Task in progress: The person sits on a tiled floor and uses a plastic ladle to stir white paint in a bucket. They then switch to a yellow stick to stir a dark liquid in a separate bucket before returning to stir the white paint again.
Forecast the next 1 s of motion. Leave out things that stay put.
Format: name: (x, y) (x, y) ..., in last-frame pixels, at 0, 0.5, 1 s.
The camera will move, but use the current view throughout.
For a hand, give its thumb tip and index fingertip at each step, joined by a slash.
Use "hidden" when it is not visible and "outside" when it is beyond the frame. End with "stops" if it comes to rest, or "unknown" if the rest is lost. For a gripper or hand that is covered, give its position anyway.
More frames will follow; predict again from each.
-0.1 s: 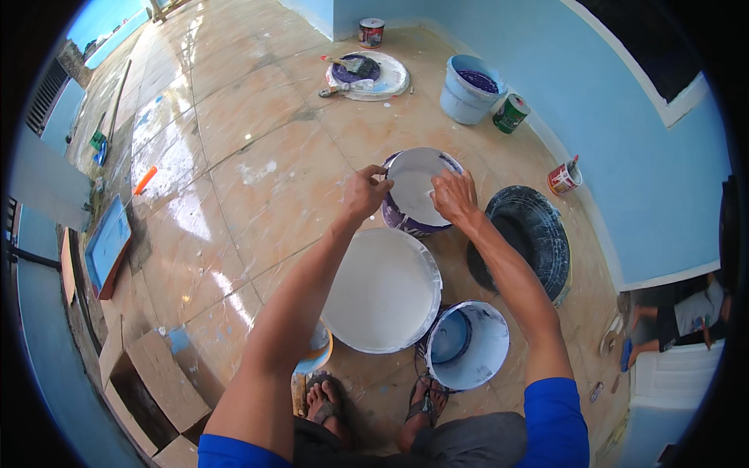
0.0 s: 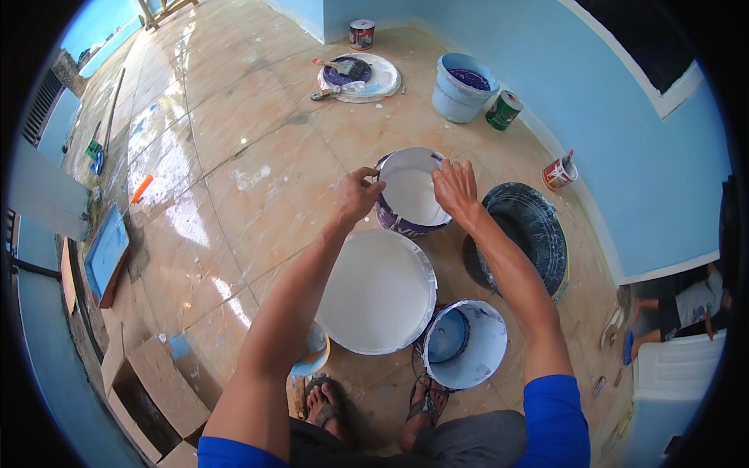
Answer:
right hand: (436, 183)/(440, 180) (423, 191)/(427, 191) (432, 200)/(435, 199)

